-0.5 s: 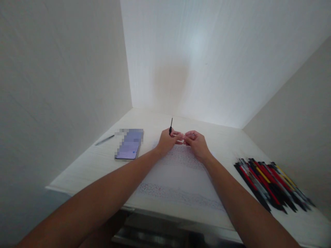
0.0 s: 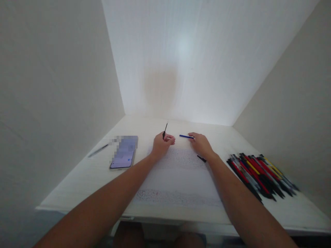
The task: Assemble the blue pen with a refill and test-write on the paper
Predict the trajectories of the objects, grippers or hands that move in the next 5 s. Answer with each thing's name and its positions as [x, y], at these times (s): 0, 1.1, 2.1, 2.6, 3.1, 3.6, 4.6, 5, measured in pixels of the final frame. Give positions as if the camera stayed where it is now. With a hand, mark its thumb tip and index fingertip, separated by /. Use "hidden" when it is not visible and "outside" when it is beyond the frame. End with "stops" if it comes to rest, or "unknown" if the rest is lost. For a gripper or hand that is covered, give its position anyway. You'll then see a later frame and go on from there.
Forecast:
blue pen barrel: [187, 137] [182, 139] [181, 140] [179, 135] [186, 133] [187, 134] stops
pen refill with black grip tip: [165, 132] [173, 132] [172, 133] [168, 128] [171, 137] [173, 137] stops
left hand: [175, 139]/[172, 139] [173, 137]/[170, 139] [173, 139]/[170, 140] [173, 132]/[173, 134] [171, 135]/[171, 140] [172, 136]/[171, 141] stops
right hand: [190, 139]/[188, 135] [186, 140]/[181, 140] [187, 141]/[181, 142] [181, 140]/[179, 137] [190, 134]/[186, 133] stops

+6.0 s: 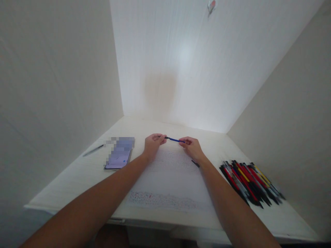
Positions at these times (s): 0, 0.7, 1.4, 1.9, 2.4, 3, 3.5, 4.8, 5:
blue pen barrel: [177, 141] [175, 139] [174, 142] [173, 143] [174, 144] [175, 143] [176, 139] [222, 175] [222, 175]
pen refill with black grip tip: [168, 138] [164, 136] [168, 138] [169, 138] [169, 139] [169, 137] [168, 135] [206, 174] [205, 173]
right hand: [179, 143]/[179, 141] [179, 140]/[177, 140] [176, 141]/[176, 150] [173, 142]/[172, 148] [171, 144]/[171, 148] [171, 143]/[171, 149] [179, 138]/[173, 140] [203, 174]/[201, 178] [202, 173]/[202, 178]

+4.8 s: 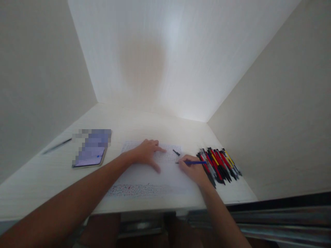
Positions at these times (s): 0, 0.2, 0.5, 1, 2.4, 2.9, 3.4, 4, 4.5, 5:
blue pen barrel: [197, 163] [197, 163] [197, 163] [197, 164] [197, 163] [198, 164] [198, 164] [196, 165] [197, 164] [211, 185]
pen refill with black grip tip: [183, 163] [183, 162] [182, 162] [183, 163] [183, 163] [184, 163] [184, 163] [183, 164] [182, 164] [193, 182]
right hand: [181, 162]/[179, 166] [180, 162]/[179, 166] [180, 162]/[179, 166] [180, 163]/[179, 167] [181, 162]/[180, 167] [182, 162]/[181, 167] [182, 163]/[181, 167] [181, 163]/[180, 167] [181, 163]/[180, 167] [189, 181]/[189, 186]

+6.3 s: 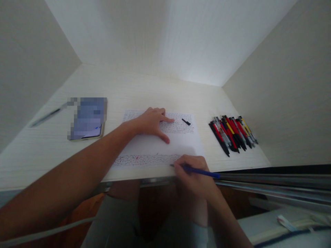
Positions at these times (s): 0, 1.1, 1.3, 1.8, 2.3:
blue pen barrel: [204, 173] [202, 141] [189, 161] [171, 242] hidden
black pen cap: [186, 122] [185, 141] [185, 147] [165, 236] hidden
left hand: [168, 141]/[173, 122] [191, 126]/[191, 124] [190, 146]/[187, 138] outside/[170, 224] [110, 229]/[111, 184]
right hand: [177, 166]/[176, 171] [197, 144]/[188, 151] [186, 166]/[185, 178] outside unknown

